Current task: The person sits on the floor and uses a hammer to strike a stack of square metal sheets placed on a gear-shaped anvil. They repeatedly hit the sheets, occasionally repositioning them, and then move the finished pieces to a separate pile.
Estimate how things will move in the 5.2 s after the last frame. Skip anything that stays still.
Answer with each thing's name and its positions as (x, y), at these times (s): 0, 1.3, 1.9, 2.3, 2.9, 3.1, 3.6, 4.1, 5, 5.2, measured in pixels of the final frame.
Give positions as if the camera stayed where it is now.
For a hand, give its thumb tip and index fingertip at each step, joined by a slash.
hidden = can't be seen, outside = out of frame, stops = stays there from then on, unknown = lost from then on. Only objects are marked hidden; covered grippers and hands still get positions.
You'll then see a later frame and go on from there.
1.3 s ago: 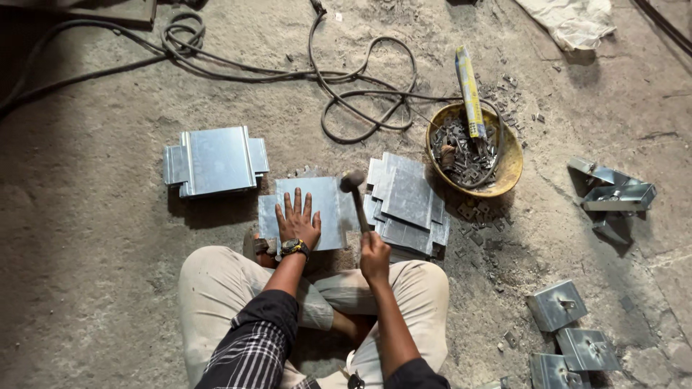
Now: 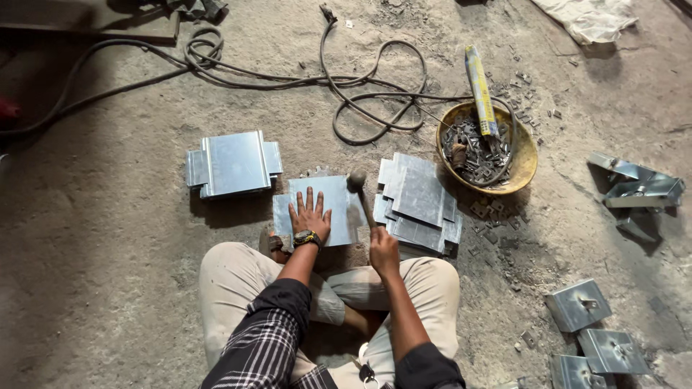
hammer with wooden handle: (363, 203) (372, 204) (366, 192) (358, 199) (368, 193) (361, 208) (365, 207) (369, 206) (363, 259) (357, 258)
notched square metal sheet: (320, 211) (310, 208) (307, 204) (306, 205) (306, 204) (306, 207) (305, 197) (305, 198) (317, 201) (340, 189)
left hand: (331, 213)/(322, 194) (327, 229)/(305, 191) (323, 224)/(305, 184) (323, 226)/(305, 186) (323, 224)/(304, 185) (323, 223)/(304, 184) (322, 215)/(300, 179) (322, 212)/(299, 177) (289, 205)/(278, 203) (318, 190)/(311, 182)
right hand: (375, 231)/(374, 238) (380, 229)/(376, 237) (374, 216)/(372, 223) (369, 216)/(368, 221) (372, 225)/(368, 234) (372, 228)/(368, 235) (377, 233)/(372, 242) (375, 234)/(371, 242) (360, 267)/(373, 275) (359, 269)/(373, 274)

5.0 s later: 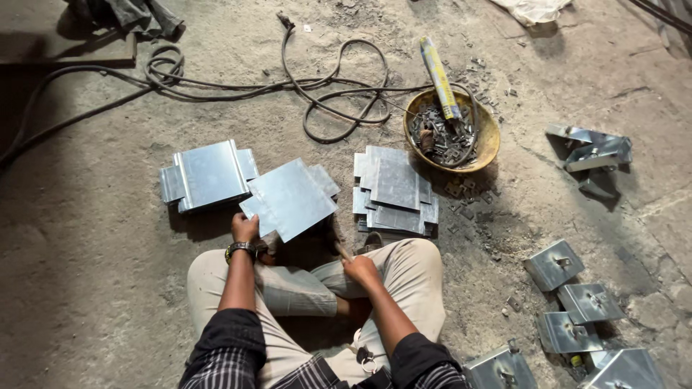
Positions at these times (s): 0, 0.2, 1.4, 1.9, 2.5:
notched square metal sheet: (290, 199) (312, 185) (395, 181) stops
notched square metal sheet: (210, 174) (210, 174) (211, 168) (217, 174) (299, 192)
left hand: (261, 205)/(250, 204) (288, 186)/(281, 179) (227, 188)/(231, 202) (224, 196)/(224, 203) (303, 211)/(305, 208)

